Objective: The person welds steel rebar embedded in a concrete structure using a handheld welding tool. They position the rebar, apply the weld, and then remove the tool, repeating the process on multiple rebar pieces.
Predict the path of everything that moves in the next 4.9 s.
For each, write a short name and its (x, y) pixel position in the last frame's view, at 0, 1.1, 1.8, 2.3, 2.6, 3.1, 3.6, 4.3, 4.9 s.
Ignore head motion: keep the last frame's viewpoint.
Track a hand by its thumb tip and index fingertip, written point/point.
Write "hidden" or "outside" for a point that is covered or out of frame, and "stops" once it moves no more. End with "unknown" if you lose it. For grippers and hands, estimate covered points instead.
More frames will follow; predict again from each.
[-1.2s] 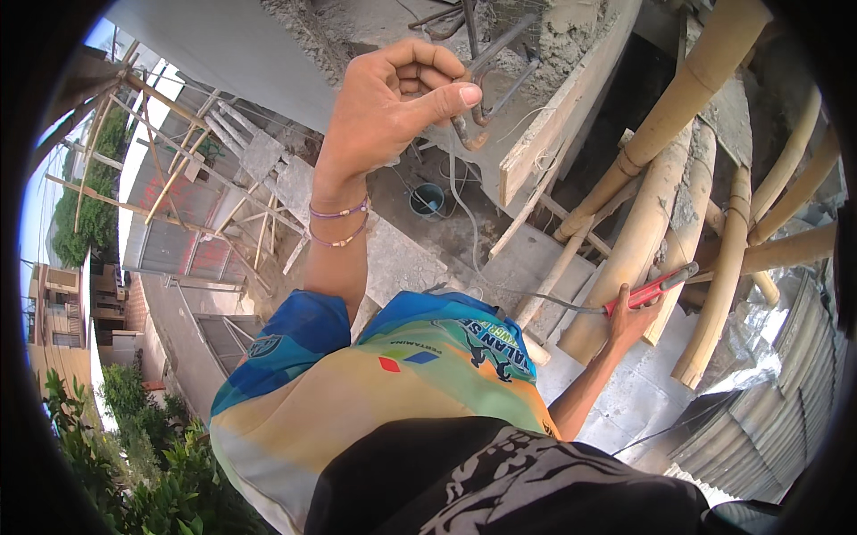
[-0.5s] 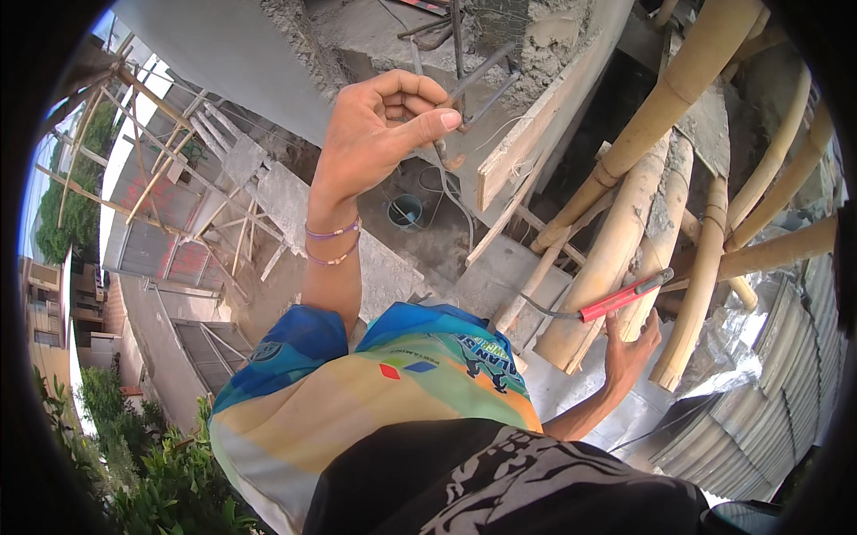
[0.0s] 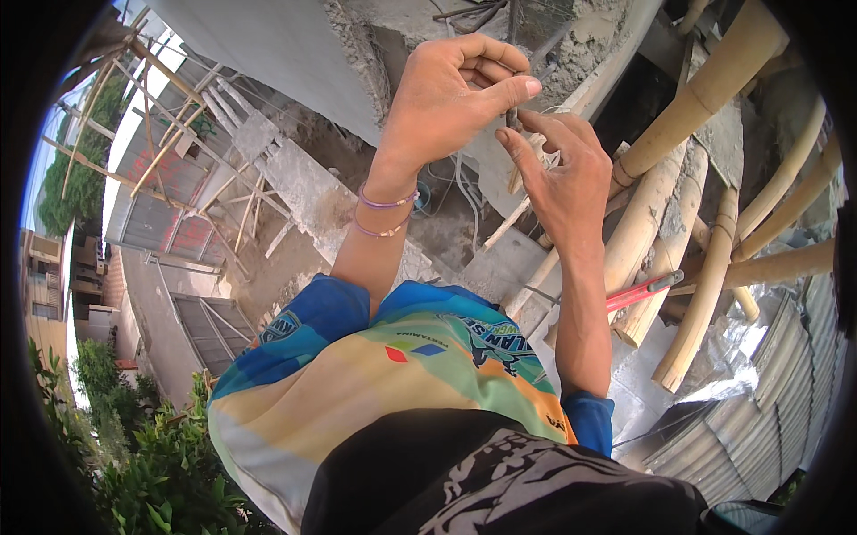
hooked steel rebar: (532, 62) (520, 45) (523, 47) (524, 53) (523, 49) (519, 49) (506, 52) (500, 53) (515, 55)
left hand: (536, 88)/(522, 70) (505, 80)/(490, 66) (501, 86)/(491, 75) (502, 90)/(492, 79) (502, 88)/(492, 77) (504, 88)/(489, 74) (493, 88)/(477, 76) (488, 91)/(471, 80) (500, 94)/(487, 81)
right hand: (506, 135)/(528, 114) (533, 135)/(540, 125) (513, 114)/(520, 98) (511, 111)/(516, 101) (510, 108)/(514, 98) (528, 109)/(534, 97) (621, 247)/(621, 245) (622, 277)/(621, 276) (634, 288)/(635, 286)

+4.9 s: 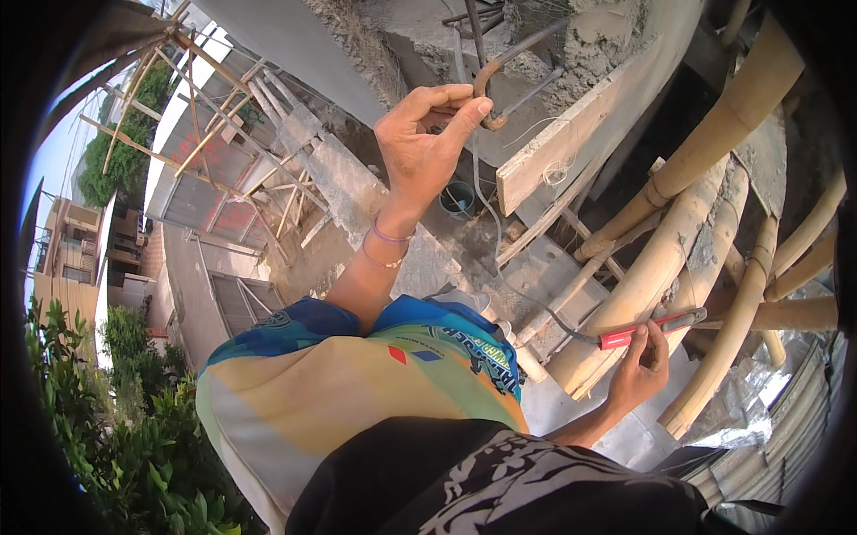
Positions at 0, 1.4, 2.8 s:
left hand: (483, 106)/(470, 92) (507, 112)/(487, 101) (509, 123)/(467, 98)
right hand: (643, 327)/(646, 324) (588, 249)/(597, 244) (573, 205)/(586, 208)

